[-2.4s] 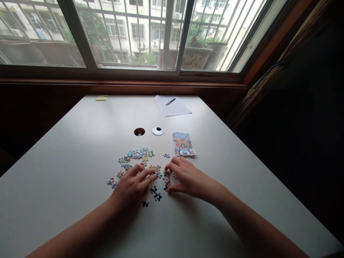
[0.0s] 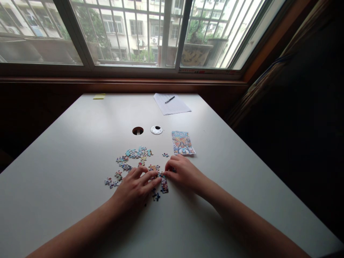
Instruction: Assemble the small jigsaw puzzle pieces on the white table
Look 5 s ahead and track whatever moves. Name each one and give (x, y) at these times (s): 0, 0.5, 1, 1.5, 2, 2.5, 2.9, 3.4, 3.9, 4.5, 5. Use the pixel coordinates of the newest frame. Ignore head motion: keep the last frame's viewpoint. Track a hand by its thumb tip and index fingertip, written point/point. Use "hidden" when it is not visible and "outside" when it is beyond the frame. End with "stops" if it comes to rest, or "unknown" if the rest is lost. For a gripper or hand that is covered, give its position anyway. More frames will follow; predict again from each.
left hand: (149, 186)/(161, 179) (149, 186)/(160, 179) (142, 179)/(154, 179) (139, 175)/(148, 178) (139, 175)/(147, 182) (136, 178)/(141, 187) (132, 179)/(138, 189) (133, 179)/(135, 192) (137, 176)/(141, 187) stops
right hand: (165, 173)/(167, 172) (166, 172)/(166, 172) (176, 174)/(177, 173) (188, 177)/(190, 177) (192, 182)/(193, 180) (186, 176)/(190, 178) (178, 157)/(183, 168) (184, 154)/(185, 169) (188, 150)/(189, 165) (179, 156)/(183, 167) (187, 153)/(184, 165)

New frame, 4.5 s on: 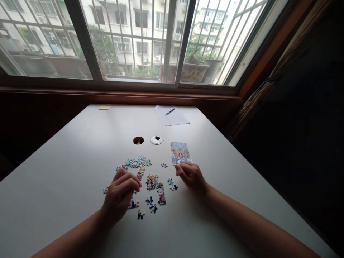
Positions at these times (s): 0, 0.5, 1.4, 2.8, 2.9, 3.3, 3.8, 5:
left hand: (134, 183)/(138, 194) (135, 183)/(138, 194) (133, 185)/(132, 201) (134, 191)/(131, 206) (134, 190)/(131, 205) (126, 185)/(125, 197) (126, 185)/(124, 197) (124, 187)/(124, 196)
right hand: (177, 167)/(180, 178) (184, 163)/(181, 176) (183, 162)/(181, 174) (185, 164)/(183, 177) (184, 165)/(183, 177) (183, 165)/(182, 177) (182, 166)/(182, 177) (180, 168)/(182, 180)

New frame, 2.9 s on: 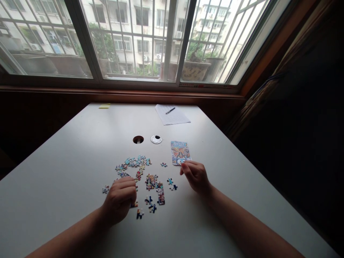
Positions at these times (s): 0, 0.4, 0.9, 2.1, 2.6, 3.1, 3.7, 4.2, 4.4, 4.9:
left hand: (133, 190)/(129, 205) (125, 185)/(124, 197) (125, 185)/(123, 196) (123, 187)/(122, 196) (123, 186)/(122, 196) (123, 187)/(122, 195) (111, 168)/(113, 171) (118, 180)/(135, 181) (118, 181)/(138, 183) (116, 178)/(133, 179)
right hand: (184, 165)/(183, 177) (183, 165)/(182, 177) (182, 165)/(182, 177) (179, 168)/(182, 180) (171, 183)/(184, 189) (172, 184)/(184, 191) (173, 179)/(185, 187) stops

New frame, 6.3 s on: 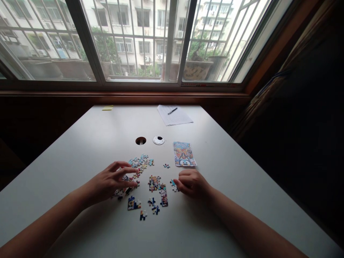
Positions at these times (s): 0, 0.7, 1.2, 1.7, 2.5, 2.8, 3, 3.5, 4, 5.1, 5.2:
left hand: (122, 179)/(139, 185) (106, 164)/(110, 163) (106, 164)/(106, 163) (107, 164)/(106, 164) (108, 164)/(106, 165) stops
right hand: (176, 182)/(188, 189) (177, 180)/(190, 188) (177, 181)/(189, 188) (176, 181)/(189, 189) (176, 181)/(189, 189) (177, 181)/(189, 189) (176, 181)/(189, 188) (177, 181)/(189, 188) (178, 177)/(190, 185) (174, 184)/(171, 181) (174, 183)/(171, 182)

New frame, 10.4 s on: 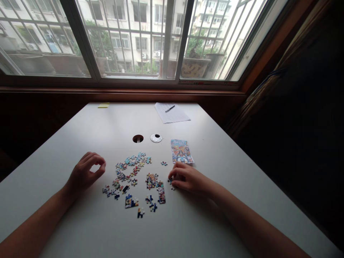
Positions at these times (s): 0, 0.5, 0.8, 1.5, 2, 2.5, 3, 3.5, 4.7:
turquoise puzzle piece: (170, 181) (170, 181) (171, 182) (172, 183) (172, 184) (173, 183) (173, 183) (173, 181) (157, 190)
left hand: (106, 165)/(104, 166) (105, 165)/(104, 165) (106, 165)/(104, 166) (106, 165)/(104, 166) (106, 165)/(104, 166) (106, 165)/(105, 166) (106, 165)/(105, 166) (105, 165)/(104, 167) (137, 210)/(149, 206)
right hand: (173, 184)/(169, 179) (173, 184)/(169, 181) (175, 185)/(170, 182) (176, 186)/(172, 183) (175, 186)/(169, 183) (175, 186)/(171, 184) (175, 184)/(172, 182) (173, 180)/(173, 179) (159, 189)/(157, 187)

